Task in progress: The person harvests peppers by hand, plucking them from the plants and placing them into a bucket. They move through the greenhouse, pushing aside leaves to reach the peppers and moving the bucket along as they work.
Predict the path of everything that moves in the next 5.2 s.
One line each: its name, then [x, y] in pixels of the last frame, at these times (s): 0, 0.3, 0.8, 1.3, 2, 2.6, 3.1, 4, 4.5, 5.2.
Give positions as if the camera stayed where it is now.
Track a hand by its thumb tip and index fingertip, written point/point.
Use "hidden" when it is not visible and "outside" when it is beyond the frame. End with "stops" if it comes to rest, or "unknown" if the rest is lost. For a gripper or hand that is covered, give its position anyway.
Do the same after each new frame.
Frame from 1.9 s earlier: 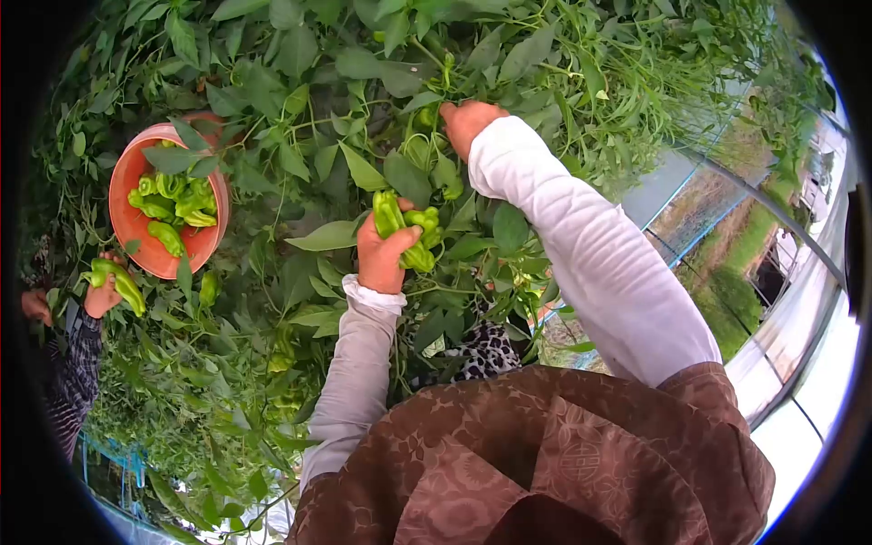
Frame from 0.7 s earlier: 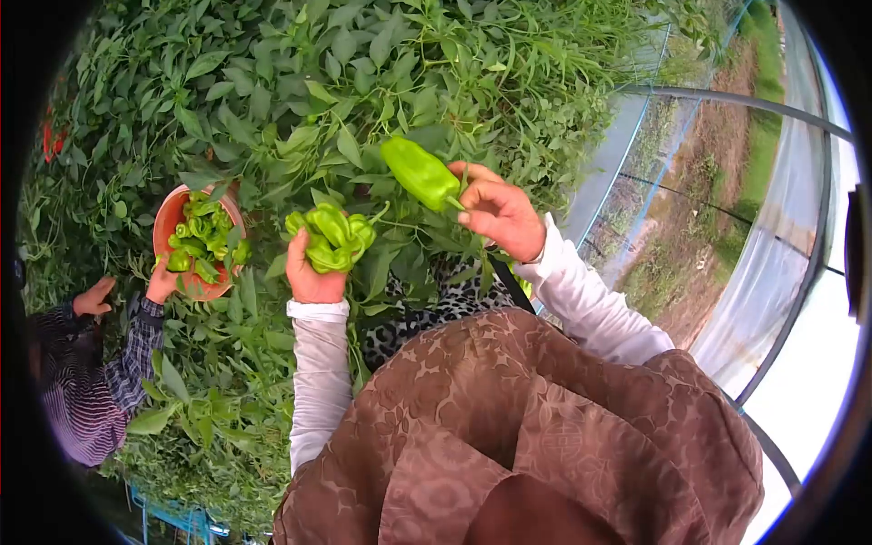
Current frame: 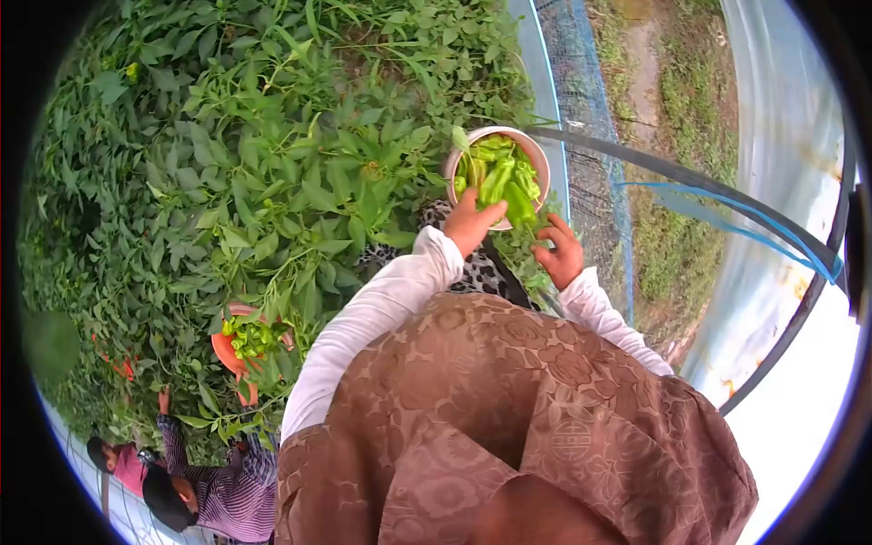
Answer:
large green pepper: hidden hidden hidden hidden hidden [253, 262] [239, 249] [268, 228] [290, 216] [274, 244]
left hand: [496, 203]/[481, 191] [317, 164]/[297, 144] [213, 235]/[198, 238] [249, 242]/[228, 244] [246, 254]/[251, 244] [251, 270]/[247, 259] [248, 296]/[248, 287] [246, 255]/[246, 239] [262, 256]/[259, 240] [251, 270]/[246, 258]
right hand: [534, 251]/[540, 237] [527, 215]/[524, 200] [354, 186]/[348, 169] [190, 224]/[187, 220] [182, 234]/[181, 229] [227, 264]/[219, 261] [220, 252]/[215, 249] [220, 253]/[218, 254] [212, 265]/[218, 260] [214, 284]/[215, 282]

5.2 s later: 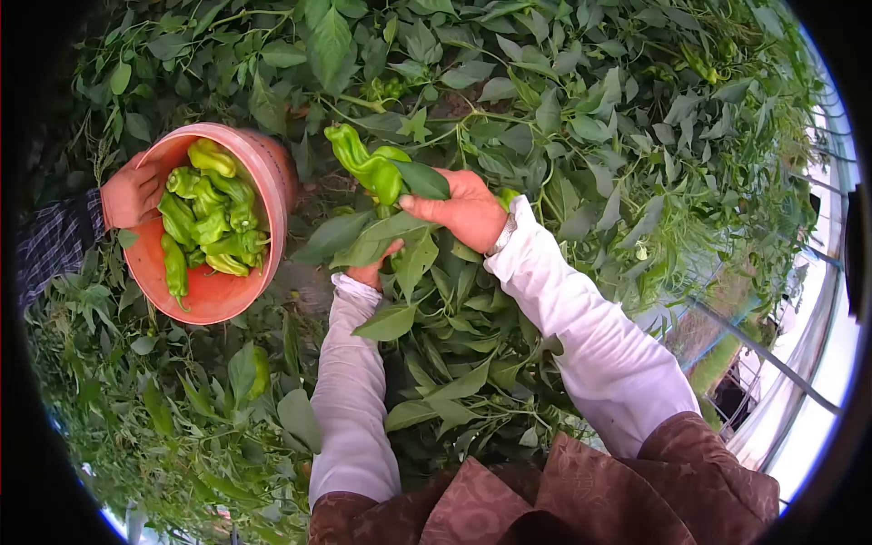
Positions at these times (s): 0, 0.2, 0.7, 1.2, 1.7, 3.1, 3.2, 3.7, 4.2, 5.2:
large green pepper: [389, 224] [378, 222] [352, 287] [440, 464] [609, 426] [562, 428] [562, 428] [562, 428] hidden hidden
curled green pepper: [368, 163] [404, 196] [442, 282] [651, 399] [645, 442] [556, 445] [556, 445] [556, 445] hidden hidden
green pepper with brown tip: hidden hidden hidden [604, 479] [647, 448] [574, 446] [568, 448] [581, 437] hidden hidden
left hand: [393, 241]/[392, 207] [376, 237]/[388, 216] [368, 320]/[351, 292] outside/[562, 454] [671, 443]/[653, 429] [576, 453]/[570, 448] [571, 456]/[564, 450] [575, 455]/[579, 430] [634, 258]/[658, 215] [520, 256]/[514, 239]
right hand: [404, 201]/[396, 192] [435, 236]/[424, 226] [486, 333]/[475, 307] [656, 484]/[654, 474] [643, 481]/[639, 477] [547, 490]/[546, 486] [542, 491]/[540, 485] [499, 489]/[497, 482] [593, 453]/[589, 444] [396, 115]/[396, 100]

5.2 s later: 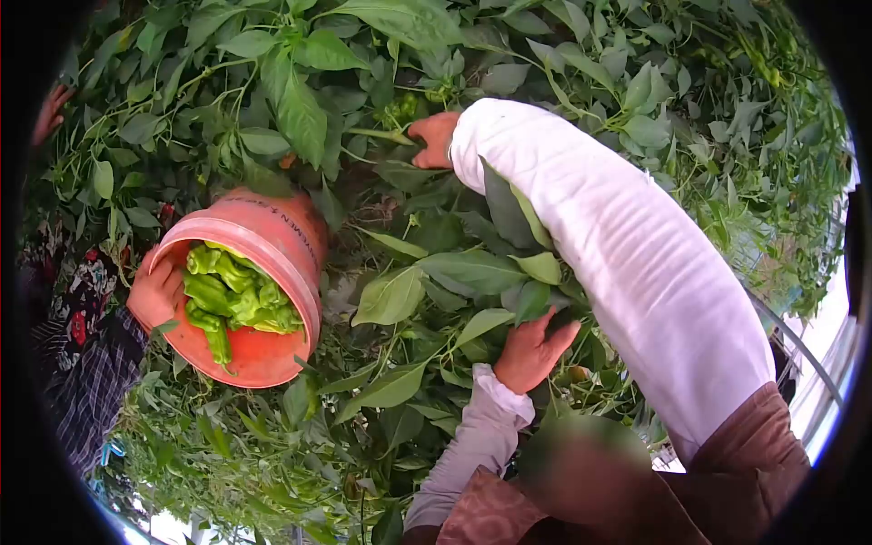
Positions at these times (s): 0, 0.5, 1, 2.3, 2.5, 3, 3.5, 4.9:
long green pepper: hidden hidden hidden [401, 106] [443, 122] [462, 166] [494, 167] [642, 328]
stubby green pepper: hidden hidden hidden [368, 158] [400, 191] hidden hidden [606, 417]
left hand: [568, 332]/[563, 307] [382, 146]/[385, 151] [346, 106]/[355, 90] [390, 185]/[368, 152] [415, 217]/[395, 187] [421, 173]/[420, 151] [395, 91]/[393, 58] [626, 432]/[600, 350]
right hand: [419, 157]/[417, 133] [450, 180]/[432, 158] [435, 43]/[424, 33] [425, 152]/[433, 103] [462, 172]/[462, 134] [486, 202]/[475, 185] [510, 198]/[496, 187] [689, 392]/[637, 337]

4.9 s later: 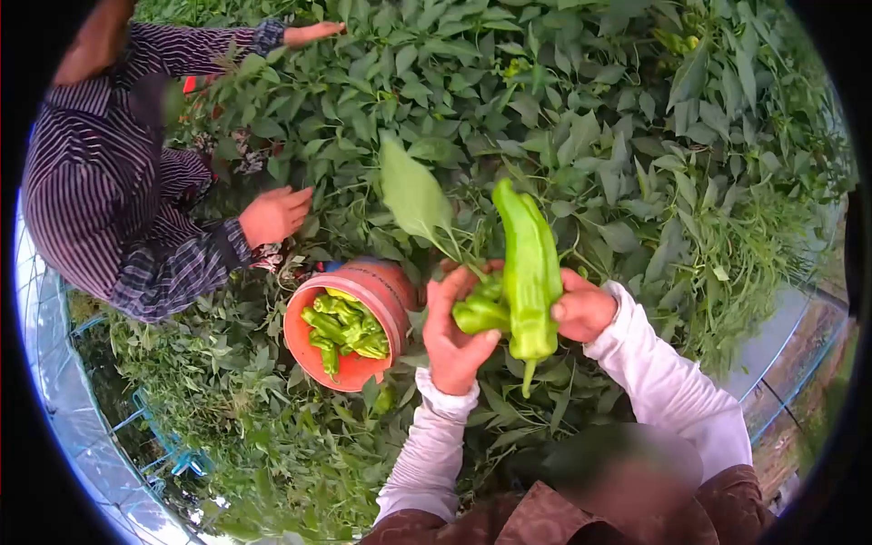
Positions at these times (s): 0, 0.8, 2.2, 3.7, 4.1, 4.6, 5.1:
long green pepper: [529, 272] [661, 486] [698, 492] [634, 467] stops
stubby green pepper: [482, 311] outside outside hidden hidden hidden hidden
left hand: [501, 325]/[468, 268] outside/[691, 541] [533, 497]/[544, 484] [499, 478]/[492, 459] [568, 510]/[564, 482] [735, 466]/[739, 446] [669, 283]/[644, 271]
right hand: [562, 305]/[512, 272] outside unknown

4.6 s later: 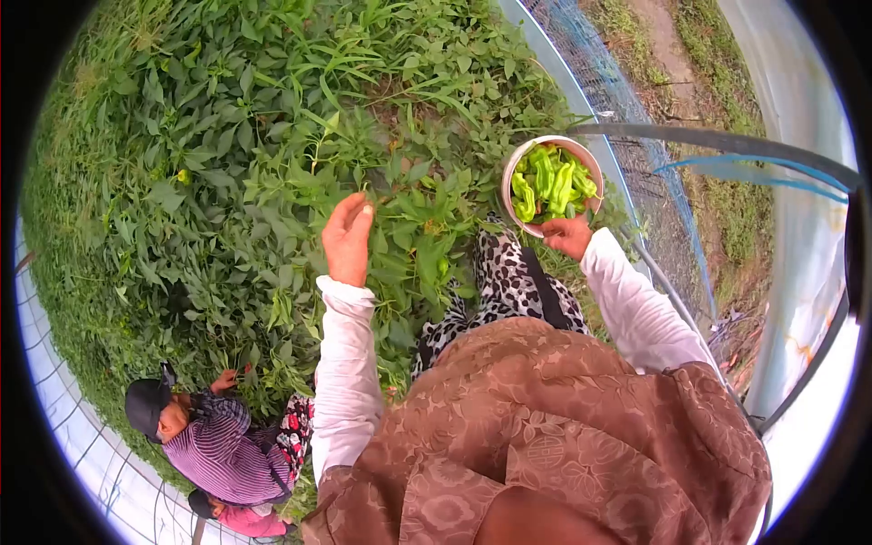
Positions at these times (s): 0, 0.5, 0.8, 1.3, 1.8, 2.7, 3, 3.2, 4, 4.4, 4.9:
left hand: [365, 209]/[359, 197] [316, 194]/[320, 201] [330, 215]/[330, 222] [335, 217]/[345, 206] [348, 199]/[354, 190] [302, 230]/[317, 206] [306, 212]/[317, 198] [297, 215]/[308, 202] [302, 218]/[311, 208] [309, 217]/[315, 212] [306, 213]/[315, 216]
right hand: [548, 242]/[543, 229] [415, 131]/[410, 123] [334, 171]/[324, 160] [346, 209]/[340, 196] [388, 203]/[380, 192] [415, 248]/[393, 237] [412, 211]/[393, 196] [387, 218]/[373, 197] [348, 251]/[342, 227] [341, 274]/[348, 262] [341, 284]/[339, 275]

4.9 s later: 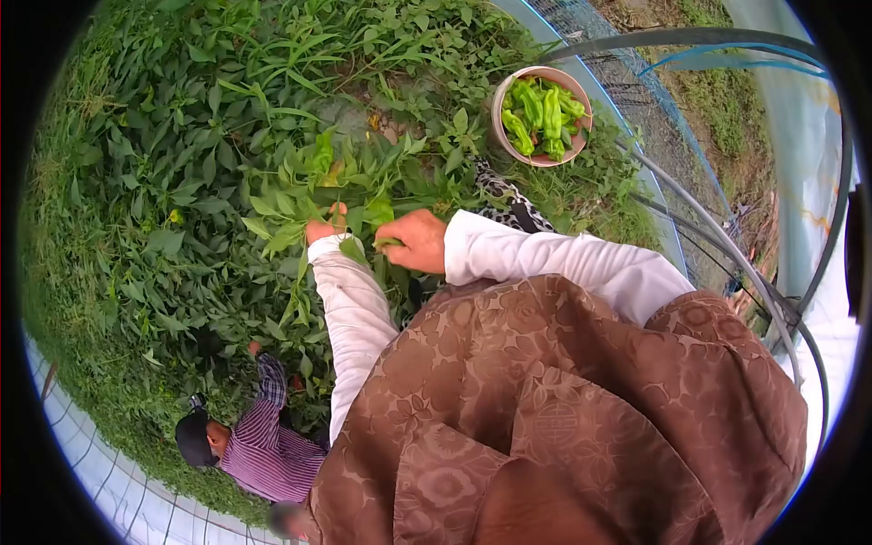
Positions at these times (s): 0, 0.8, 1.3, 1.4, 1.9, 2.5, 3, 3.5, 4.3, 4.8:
slender green pepper: hidden hidden hidden hidden hidden [519, 185] [583, 137] stops
left hand: [316, 204]/[325, 204] [326, 226]/[332, 216] [319, 202]/[329, 194] [327, 195]/[336, 190] [356, 190]/[364, 196] [322, 188]/[331, 190] [313, 191]/[321, 190] [324, 186]/[336, 185] [388, 187]/[398, 185] [401, 208]/[408, 208]
right hand: [389, 248]/[383, 242] [388, 205]/[382, 204] [420, 213]/[417, 206] [406, 198]/[404, 191] [379, 213]/[376, 208] [495, 139]/[493, 133] [578, 122]/[583, 113] [427, 196]/[394, 185] [494, 195]/[495, 198] [354, 172]/[350, 162]

